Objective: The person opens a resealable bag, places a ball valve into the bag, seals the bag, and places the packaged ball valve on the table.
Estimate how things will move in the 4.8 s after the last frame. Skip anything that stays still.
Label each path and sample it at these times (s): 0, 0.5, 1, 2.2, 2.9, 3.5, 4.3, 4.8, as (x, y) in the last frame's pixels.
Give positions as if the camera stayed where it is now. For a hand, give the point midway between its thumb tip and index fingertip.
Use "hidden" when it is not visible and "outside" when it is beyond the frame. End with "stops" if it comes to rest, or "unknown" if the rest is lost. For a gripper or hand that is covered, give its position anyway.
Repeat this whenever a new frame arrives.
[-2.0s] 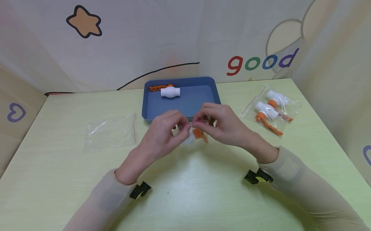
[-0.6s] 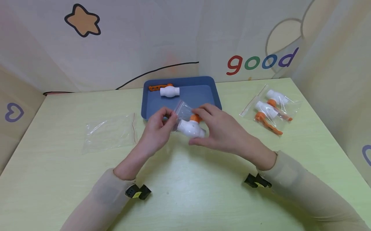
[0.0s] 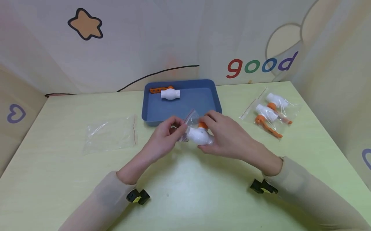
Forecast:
bagged white ball valve with orange handle: (199, 133) (217, 133) (240, 133) (251, 119) (265, 121) stops
clear resealable bag with red strip: (111, 133) (111, 133) (111, 133) (111, 133) (111, 133) (111, 133) (118, 132) (121, 131)
left hand: (188, 126) (185, 134) (176, 141) (169, 145) (163, 141) (147, 129) (132, 131) (133, 130)
right hand: (200, 135) (219, 135) (240, 136) (250, 122) (243, 118) (230, 120) (227, 128) (225, 129)

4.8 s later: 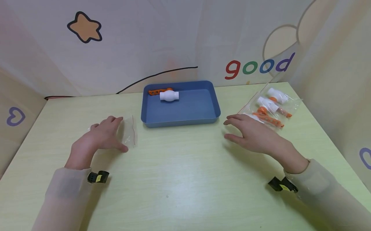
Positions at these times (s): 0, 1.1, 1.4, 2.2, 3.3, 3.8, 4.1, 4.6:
clear resealable bag with red strip: (120, 133) (144, 143) (163, 141) (179, 142) (184, 140) (185, 138) (187, 138) (185, 136)
left hand: (132, 131) (152, 144) (166, 142) (183, 143) (191, 154) (182, 148) (182, 148) (188, 149)
right hand: (224, 130) (213, 137) (203, 143) (196, 144) (193, 145) (198, 141) (201, 140) (194, 139)

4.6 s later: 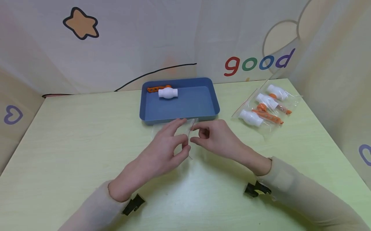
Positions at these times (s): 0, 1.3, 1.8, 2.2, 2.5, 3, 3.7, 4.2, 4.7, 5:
clear resealable bag with red strip: (184, 133) (180, 132) (179, 134) (177, 135) (176, 134) (174, 134) (177, 137) (180, 143) stops
left hand: (187, 147) (180, 131) (181, 132) (179, 134) (177, 134) (173, 133) (178, 136) (177, 142) stops
right hand: (193, 136) (190, 130) (188, 137) (184, 136) (185, 134) (191, 109) (182, 98) (175, 97) stops

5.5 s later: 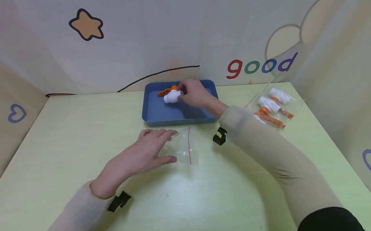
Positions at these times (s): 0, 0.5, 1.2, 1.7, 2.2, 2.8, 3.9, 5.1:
clear resealable bag with red strip: (181, 146) (175, 137) (164, 127) (161, 125) (164, 126) (172, 124) (181, 128) (176, 118)
white ball valve with orange handle: (172, 95) (177, 93) (194, 100) (200, 108) (196, 114) (188, 121) (180, 130) (176, 121)
left hand: (179, 144) (175, 136) (164, 127) (162, 125) (166, 126) (174, 126) (184, 129) (179, 120)
right hand: (180, 96) (185, 93) (203, 99) (210, 105) (206, 111) (198, 121) (191, 130) (188, 120)

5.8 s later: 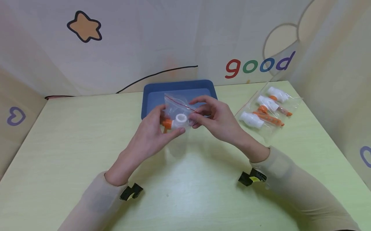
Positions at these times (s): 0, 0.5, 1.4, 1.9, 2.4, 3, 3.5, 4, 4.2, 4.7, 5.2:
clear resealable bag with red strip: (177, 119) (183, 126) (184, 128) (185, 129) (185, 130) (185, 130) (187, 132) (186, 132) (188, 133) (188, 133) (190, 136)
white ball valve with orange handle: (177, 123) (184, 128) (189, 132) (190, 132) (188, 133) (189, 133) (192, 134) (189, 134) (192, 134) (190, 135) (193, 137)
left hand: (178, 118) (171, 114) (171, 118) (173, 119) (177, 118) (178, 118) (182, 119) (182, 118) (184, 119) (187, 119) (189, 122)
right hand: (192, 113) (196, 117) (203, 115) (203, 116) (203, 118) (198, 118) (198, 119) (195, 119) (195, 119) (193, 121) (194, 123)

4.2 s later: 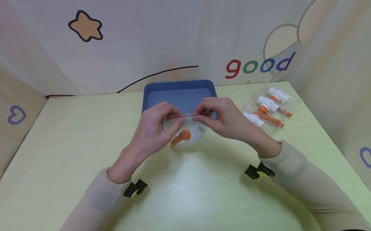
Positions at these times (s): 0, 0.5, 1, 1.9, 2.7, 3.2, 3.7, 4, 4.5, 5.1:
clear resealable bag with red strip: (188, 132) (188, 133) (191, 135) (189, 134) (186, 131) (186, 129) (189, 123) (189, 120) (194, 119) (206, 122)
white ball valve with orange handle: (192, 134) (190, 135) (193, 137) (192, 137) (189, 134) (187, 131) (191, 126) (191, 123) (195, 122) (215, 125)
left hand: (185, 119) (188, 119) (190, 121) (189, 121) (187, 119) (187, 116) (188, 112) (189, 110) (188, 110) (186, 118)
right hand: (195, 119) (194, 120) (194, 122) (200, 122) (204, 121) (202, 118) (191, 124) (190, 122) (193, 120) (211, 122)

